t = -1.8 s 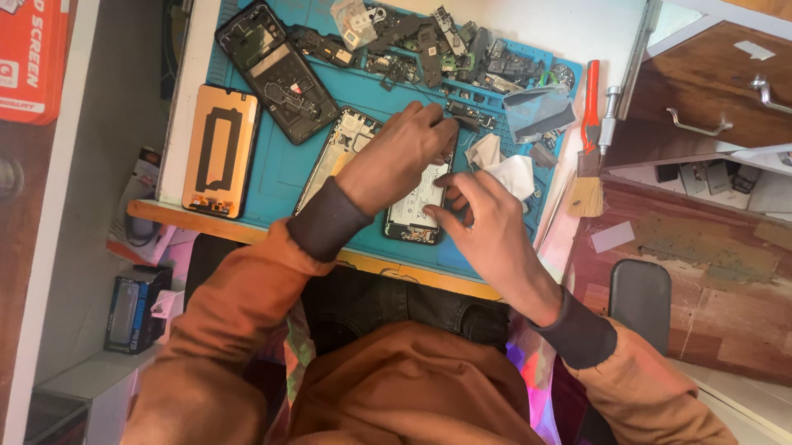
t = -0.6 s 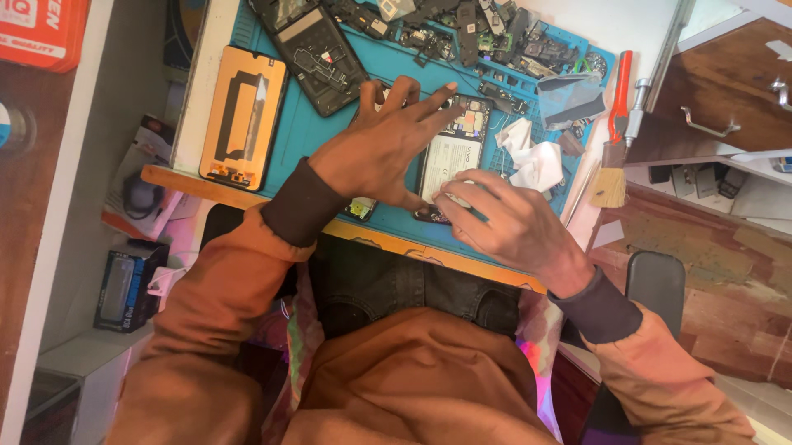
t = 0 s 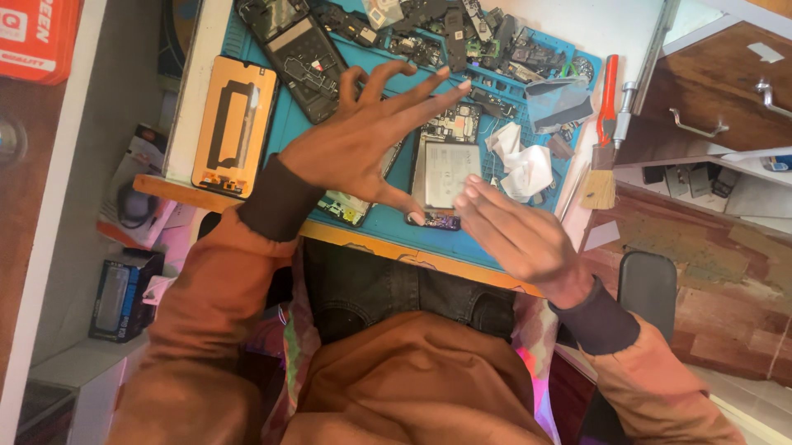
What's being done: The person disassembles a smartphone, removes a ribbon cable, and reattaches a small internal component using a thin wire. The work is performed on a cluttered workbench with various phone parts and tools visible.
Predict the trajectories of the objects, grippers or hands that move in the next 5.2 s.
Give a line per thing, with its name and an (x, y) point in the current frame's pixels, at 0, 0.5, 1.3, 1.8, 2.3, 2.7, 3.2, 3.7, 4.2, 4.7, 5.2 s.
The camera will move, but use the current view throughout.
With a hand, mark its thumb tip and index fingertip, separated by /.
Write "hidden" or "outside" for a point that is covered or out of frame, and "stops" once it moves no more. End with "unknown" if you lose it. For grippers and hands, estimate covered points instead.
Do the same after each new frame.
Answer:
white phone battery: (452, 174) (559, 171) (549, 188) hidden hidden hidden (577, 166) stops
thin white wire: (494, 167) (494, 167) (494, 167) (491, 167) (498, 150) (506, 133) (517, 105) (532, 134) (549, 174) (546, 214) (531, 215)
left hand: (421, 233)/(462, 88) (428, 170)/(440, 83) (423, 143)/(430, 93) (421, 149)/(428, 96) (427, 145)/(432, 91) (422, 149)/(423, 98) (457, 206)/(463, 183) (473, 187)/(470, 163) (471, 185)/(471, 169) (459, 181)/(467, 178) (458, 202)/(463, 194)
right hand: (474, 213)/(467, 202) (566, 208)/(568, 210) (556, 224)/(550, 211) (489, 176)/(498, 172) (491, 163)/(504, 155) (520, 150)/(523, 142) (515, 145)/(508, 129) (516, 165)/(512, 153) (515, 176)/(512, 162) (494, 192)/(488, 181) (477, 202)/(471, 199)

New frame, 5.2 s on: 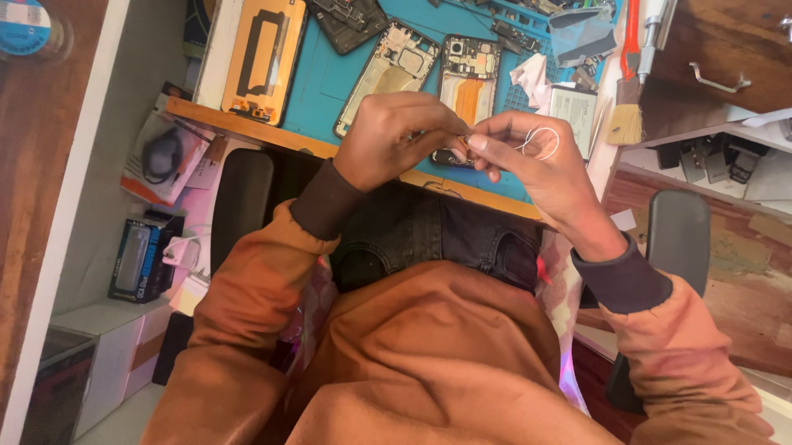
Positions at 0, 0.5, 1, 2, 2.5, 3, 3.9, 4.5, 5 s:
opened smartphone with orange ribbon cable: (467, 99) (467, 99) (467, 99) (465, 101) (477, 102) (453, 107) (510, 152) (514, 154) (495, 110)
thin white wire: (528, 143) (529, 147) (530, 145) (544, 133) (538, 135) (518, 163) (511, 135) (507, 119) (509, 120)
small black phone component strip: (514, 36) (514, 36) (514, 36) (514, 36) (514, 36) (514, 36) (514, 36) (514, 36) outside
left hand: (459, 143)/(463, 132) (459, 138)/(460, 127) (458, 139)/(461, 133) (459, 151)/(432, 104) (464, 136)/(448, 92) (413, 80)/(468, 76) (490, 167)/(518, 123) (503, 196)/(538, 166) (487, 157)/(513, 128)
right hand: (477, 143)/(472, 145) (476, 147)/(469, 146) (474, 147)/(466, 147) (502, 122)/(493, 119) (492, 124)/(486, 121) (468, 156)/(466, 152) (498, 155)/(499, 131) (481, 144)/(481, 124) (509, 44)/(518, 26)

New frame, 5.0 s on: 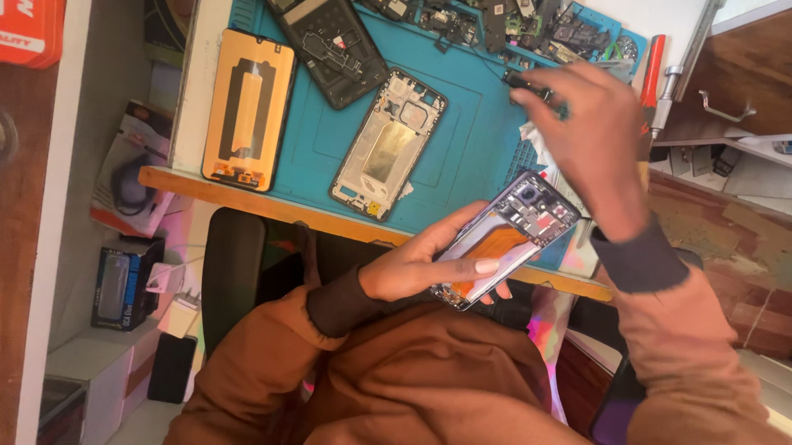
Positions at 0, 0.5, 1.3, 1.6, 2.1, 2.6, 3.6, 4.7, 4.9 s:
opened smartphone with orange ribbon cable: (505, 240) (449, 178) (397, 139) (397, 145) (376, 124) (396, 141) (431, 192) (443, 205) (454, 207)
thin white wire: (517, 210) (519, 217) (519, 217) (519, 217) (519, 217) (509, 238) (485, 286) (452, 289) (458, 294)
small black phone component strip: (532, 88) (542, 106) (536, 162) (541, 175) (449, 195) (440, 212) (482, 256) (480, 268) (484, 268)
left hand: (490, 267)/(520, 214) (440, 190)/(451, 131) (396, 152)/(389, 88) (430, 179)/(403, 105) (438, 194)/(435, 179) (448, 204)/(431, 200) (482, 265)/(469, 256) (483, 260)/(478, 255) (480, 266)/(477, 252)
right hand: (521, 99)/(532, 79) (542, 83)/(533, 82) (519, 171)/(527, 161) (515, 190)/(529, 173) (498, 164)/(493, 149) (476, 226)/(478, 213) (520, 265)/(511, 248) (507, 249)/(512, 241) (513, 267)/(516, 249)

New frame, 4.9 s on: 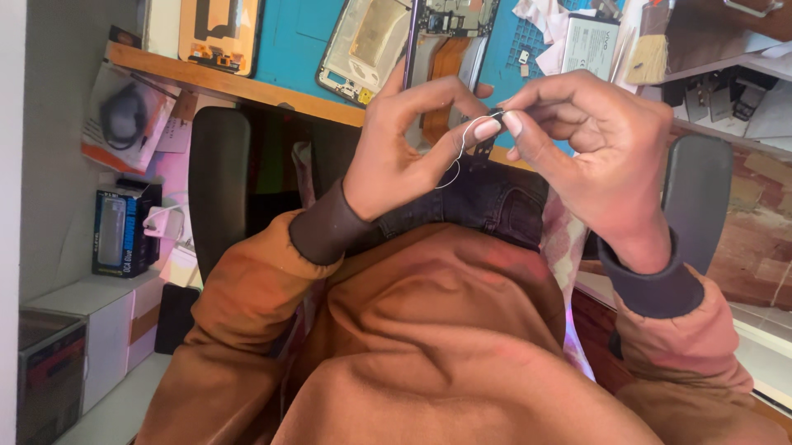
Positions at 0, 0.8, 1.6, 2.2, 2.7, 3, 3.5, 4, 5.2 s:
opened smartphone with orange ribbon cable: (448, 57) (439, 60) (479, 78) (468, 81) (466, 80) (460, 79) (462, 79) (461, 79) (432, 78)
thin white wire: (457, 158) (458, 159) (468, 224) (447, 203) (437, 174) (431, 172) (436, 184) (427, 175) (429, 165)
small black phone component strip: (485, 142) (508, 165) (472, 165) (465, 164) (471, 159) (475, 153) (471, 160) (510, 154) (508, 149)
left hand: (480, 129)/(476, 115) (484, 127)/(488, 107) (486, 176)/(492, 153) (472, 186)/(478, 154) (497, 168)/(484, 149) (487, 170)/(470, 149) (493, 171)/(486, 151) (493, 169)/(489, 154) (497, 156)/(490, 147)
right hand: (516, 121)/(519, 100) (523, 118)/(527, 98) (511, 152)/(524, 149) (507, 145)/(515, 135) (513, 140)/(519, 133) (516, 133)/(517, 126) (516, 146)/(518, 125) (526, 144)/(520, 133) (519, 145)/(528, 133)

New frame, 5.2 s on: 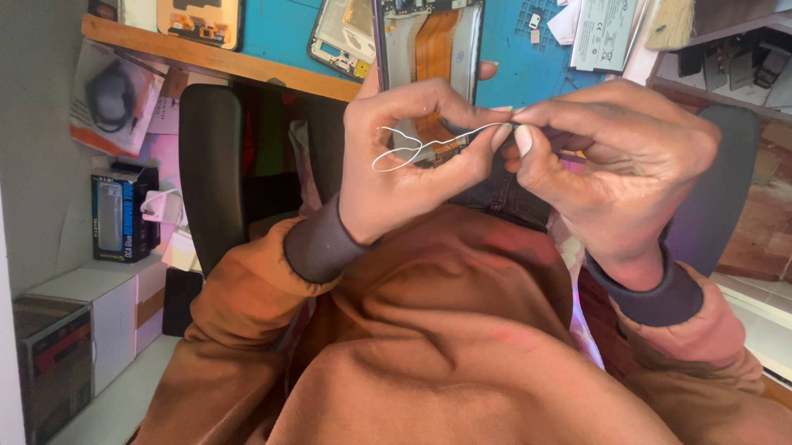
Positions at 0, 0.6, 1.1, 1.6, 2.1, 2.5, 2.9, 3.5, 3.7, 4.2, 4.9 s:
thin white wire: (421, 146) (417, 145) (419, 175) (420, 177) (413, 129) (415, 146) (416, 150) (410, 121) (408, 101) (429, 109) (419, 48)
small black phone component strip: (514, 126) (524, 127) (519, 136) (518, 139) (521, 119) (518, 124) (516, 128) (514, 118) (509, 119) (551, 117) (540, 71)
left hand: (500, 133)/(492, 123) (498, 137)/(491, 119) (499, 153)/(492, 124) (503, 158)/(495, 130) (495, 132)/(484, 118) (498, 141)/(485, 125) (500, 143)/(489, 127) (492, 130)/(482, 121) (488, 127)/(481, 118) (492, 133)/(477, 94) (479, 126)/(486, 107)
right hand: (526, 121)/(536, 107) (534, 127)/(538, 104) (532, 135)/(539, 112) (532, 138)/(543, 116) (544, 114)/(530, 97) (532, 118)/(527, 101) (533, 120)/(532, 103) (539, 109)/(521, 97) (536, 106)/(522, 87) (553, 113)/(559, 99) (509, 120)/(513, 109)

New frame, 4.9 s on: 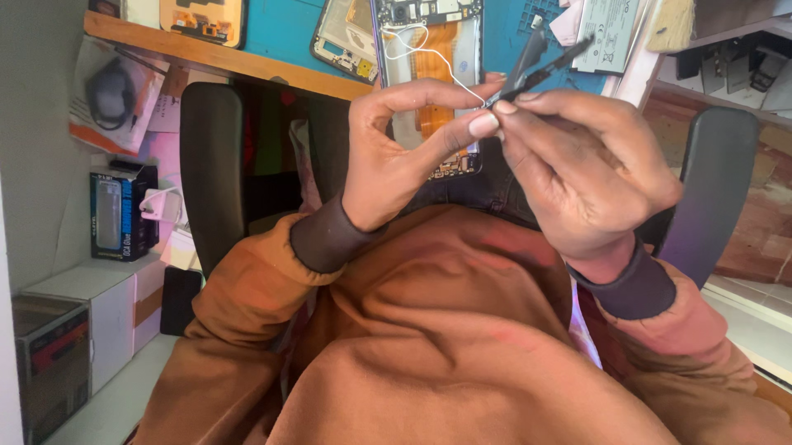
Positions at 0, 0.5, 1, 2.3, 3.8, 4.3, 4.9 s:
opened smartphone with orange ribbon cable: (432, 59) (410, 40) (410, 48) (433, 72) (433, 61) (421, 56) (429, 60)
thin white wire: (421, 49) (413, 39) (411, 36) (575, 127) (580, 87) (576, 106) (519, 101)
small black phone component strip: (540, 72) (535, 87) (522, 84) (504, 105) (528, 124) (517, 119) (521, 126)
left hand: (480, 126)/(486, 108) (472, 103)/(473, 94) (481, 106)/(477, 91) (470, 113)/(460, 120) (485, 112)/(485, 122) (481, 103)/(474, 111) (481, 106)/(482, 116)
right hand: (509, 120)/(513, 108) (524, 102)/(579, 32) (531, 111)/(531, 71) (550, 104)/(539, 90) (535, 114)/(605, 24) (568, 101)/(606, 28) (571, 97)/(553, 88)

